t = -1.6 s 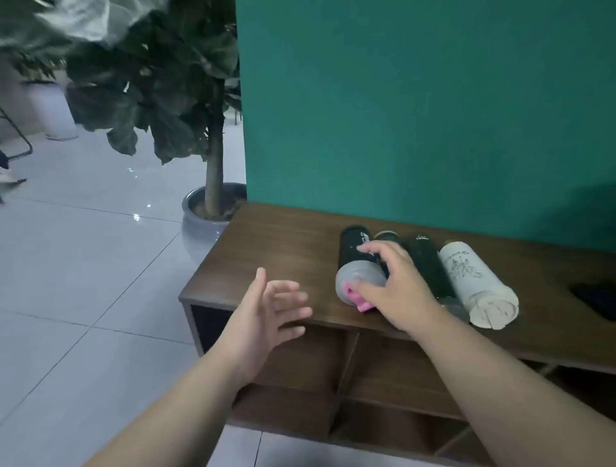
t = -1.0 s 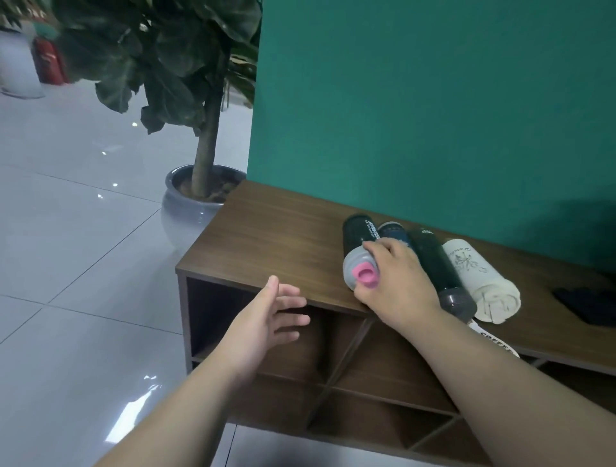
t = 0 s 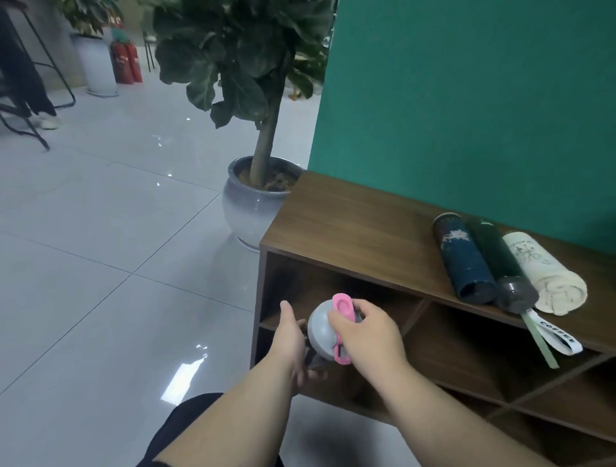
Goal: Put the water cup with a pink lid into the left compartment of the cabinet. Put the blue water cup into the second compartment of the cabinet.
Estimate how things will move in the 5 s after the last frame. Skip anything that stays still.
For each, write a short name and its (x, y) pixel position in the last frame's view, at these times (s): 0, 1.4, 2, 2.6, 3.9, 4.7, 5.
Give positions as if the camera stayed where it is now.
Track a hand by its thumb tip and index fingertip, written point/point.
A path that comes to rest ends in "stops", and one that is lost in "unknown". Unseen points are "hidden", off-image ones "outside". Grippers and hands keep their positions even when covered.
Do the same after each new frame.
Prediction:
dark shaker cup with grey and pink lid: (325, 335) (295, 293) stops
blue patterned thermos: (463, 258) (463, 258) (463, 258) (463, 258) (471, 249) (445, 299) (391, 332)
left hand: (286, 300)/(321, 322) (270, 277)/(285, 287) (273, 270)/(292, 283) (278, 278)/(288, 294) (432, 249)/(441, 259) (371, 289)/(373, 277) (345, 316)/(366, 325)
right hand: (333, 309)/(337, 310) (290, 287)/(305, 274) (293, 286)/(306, 273) (299, 307)/(328, 282) (445, 277)/(473, 259) (446, 315)/(473, 268) (389, 339)/(416, 298)

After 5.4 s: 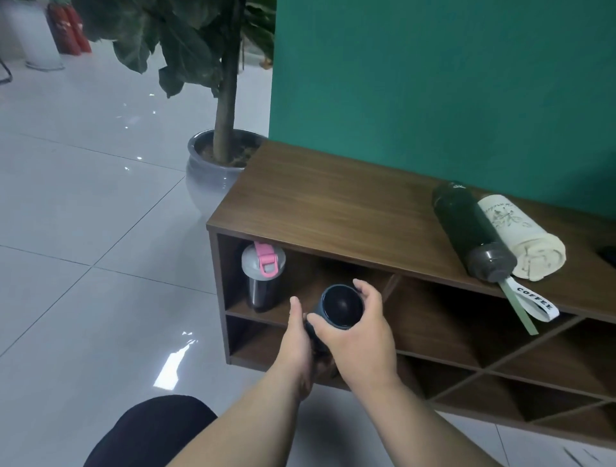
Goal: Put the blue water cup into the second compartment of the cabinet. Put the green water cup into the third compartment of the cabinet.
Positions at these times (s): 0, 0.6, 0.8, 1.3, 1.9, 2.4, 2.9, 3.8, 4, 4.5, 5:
blue patterned thermos: (336, 313) (331, 292) stops
dark green bottle with green strap: (472, 232) (472, 232) (472, 232) (472, 232) (472, 232) (472, 232) (472, 232) (476, 226) (484, 242) (546, 332) (453, 354)
left hand: (296, 297)/(336, 319) (283, 278)/(318, 287) (287, 280)/(320, 285) (289, 278)/(320, 280) (291, 277)/(320, 281) (292, 276)/(318, 283) (313, 288)/(340, 304) (408, 306)/(423, 319) (401, 291)/(422, 304) (387, 294)/(396, 294) (398, 320)/(413, 336)
right hand: (308, 320)/(351, 279) (312, 284)/(343, 264) (314, 281)/(342, 268) (317, 274)/(342, 267) (316, 284)/(345, 261) (315, 287)/(354, 271) (328, 312)/(351, 290) (461, 260)/(492, 233) (473, 272)/(505, 240) (548, 383)/(592, 336) (462, 354)/(485, 330)

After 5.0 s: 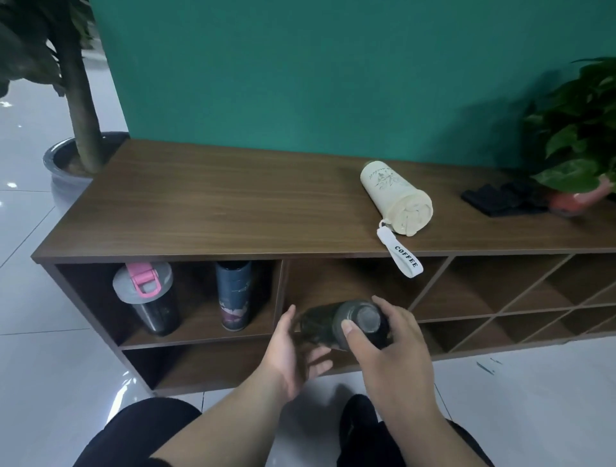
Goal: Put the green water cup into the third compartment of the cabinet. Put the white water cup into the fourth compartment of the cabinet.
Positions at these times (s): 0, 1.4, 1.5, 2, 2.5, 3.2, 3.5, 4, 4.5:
dark green bottle with green strap: (342, 325) (319, 287) stops
white coffee cup with strap: (397, 197) (397, 197) (397, 197) (397, 197) (397, 197) (385, 191) (384, 192) (437, 295) (386, 303)
left hand: (297, 305)/(317, 315) (298, 270)/(305, 273) (300, 270)/(307, 271) (298, 272)/(308, 272) (301, 267)/(303, 278) (326, 213)/(347, 214) (336, 198)/(354, 200) (379, 287)/(386, 269) (377, 300)/(387, 309)
right hand: (345, 324)/(366, 294) (305, 287)/(327, 261) (306, 287)/(327, 260) (307, 290)/(327, 265) (317, 292)/(342, 272) (375, 210)/(416, 177) (377, 213)/(404, 185) (463, 300)/(493, 271) (391, 288)/(409, 280)

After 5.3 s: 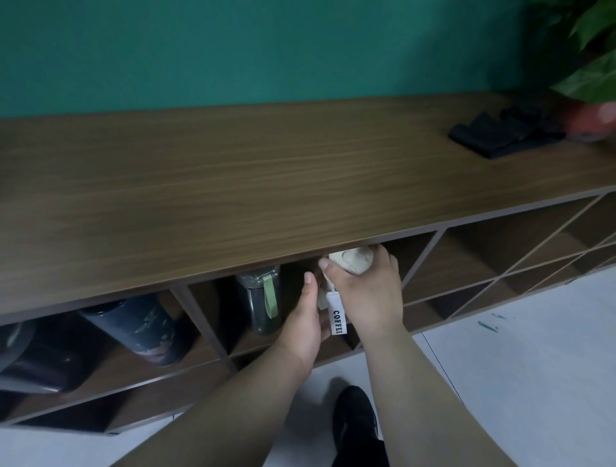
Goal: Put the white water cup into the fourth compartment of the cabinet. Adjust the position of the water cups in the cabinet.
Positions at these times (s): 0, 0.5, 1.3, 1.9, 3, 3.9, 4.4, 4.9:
left hand: (314, 271)/(337, 273) (311, 272)/(339, 275) (309, 259)/(339, 267) (285, 307)/(298, 311) (216, 297)/(239, 295) (36, 314)/(102, 289) (50, 320)/(106, 292) outside
right hand: (318, 261)/(356, 246) (341, 296)/(359, 250) (342, 303)/(349, 255) (320, 323)/(315, 310) (259, 350)/(263, 320) (107, 366)/(116, 289) (105, 368)/(119, 287) (20, 432)/(58, 351)

